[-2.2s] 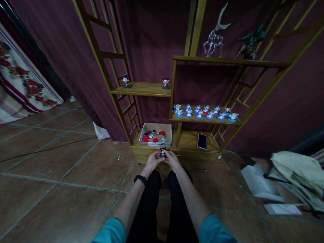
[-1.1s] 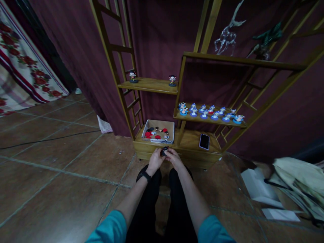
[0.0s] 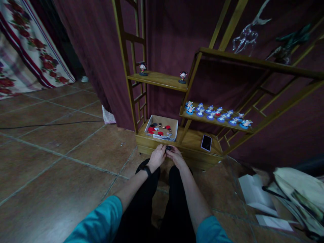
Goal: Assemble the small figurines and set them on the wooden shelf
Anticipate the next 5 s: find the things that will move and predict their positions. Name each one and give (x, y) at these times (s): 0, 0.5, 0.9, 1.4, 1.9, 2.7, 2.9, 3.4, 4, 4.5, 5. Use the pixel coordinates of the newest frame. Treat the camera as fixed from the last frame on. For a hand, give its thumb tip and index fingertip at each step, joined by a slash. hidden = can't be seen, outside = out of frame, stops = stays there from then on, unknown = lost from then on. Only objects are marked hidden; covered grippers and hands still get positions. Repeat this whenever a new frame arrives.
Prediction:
small black-haired figurine: (169, 148) (167, 148) (167, 148) (167, 148) (167, 148) (168, 146) (170, 146) (172, 141) (172, 136) (167, 132) (167, 137)
left hand: (165, 154)/(168, 147) (166, 154)/(168, 148) (167, 153)/(167, 150) (167, 153)/(168, 150) (167, 153)/(169, 150) (166, 147)/(168, 146) (168, 147)/(169, 147) (168, 142)/(170, 141) (169, 137)/(171, 136) (166, 133)/(166, 132) (165, 138)/(165, 137)
right hand: (167, 152)/(169, 146) (167, 151)/(169, 147) (169, 150)/(169, 147) (170, 148)/(169, 147) (171, 147)/(170, 147) (171, 147)/(172, 146) (172, 147)/(174, 145) (173, 142)/(174, 139) (174, 137)/(175, 135) (170, 133)/(170, 132) (170, 139)/(170, 137)

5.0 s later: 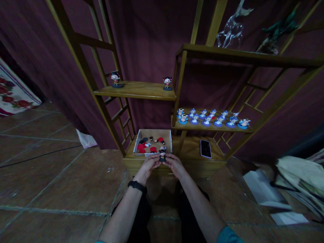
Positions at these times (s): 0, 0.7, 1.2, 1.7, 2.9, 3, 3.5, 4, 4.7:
small black-haired figurine: (163, 156) (163, 165) (164, 166) (167, 169) (170, 168) (170, 168) (169, 170) (170, 171) (168, 169)
left hand: (160, 158)/(160, 156) (165, 174)/(165, 167) (166, 175)/(165, 167) (168, 178)/(167, 169) (168, 175)/(167, 168) stops
right hand: (166, 158)/(166, 156) (169, 175)/(167, 166) (169, 175)/(168, 166) (174, 168)/(170, 166) (176, 166)/(174, 163) (175, 167)/(173, 163) (174, 168)/(173, 164) (172, 170)/(171, 164) (172, 168)/(170, 165)

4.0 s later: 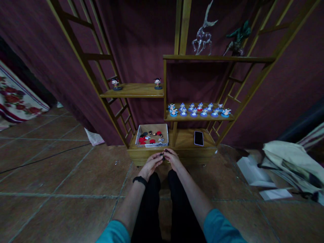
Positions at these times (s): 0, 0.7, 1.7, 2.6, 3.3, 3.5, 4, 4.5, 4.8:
small black-haired figurine: (164, 155) (162, 153) (159, 153) (159, 149) stops

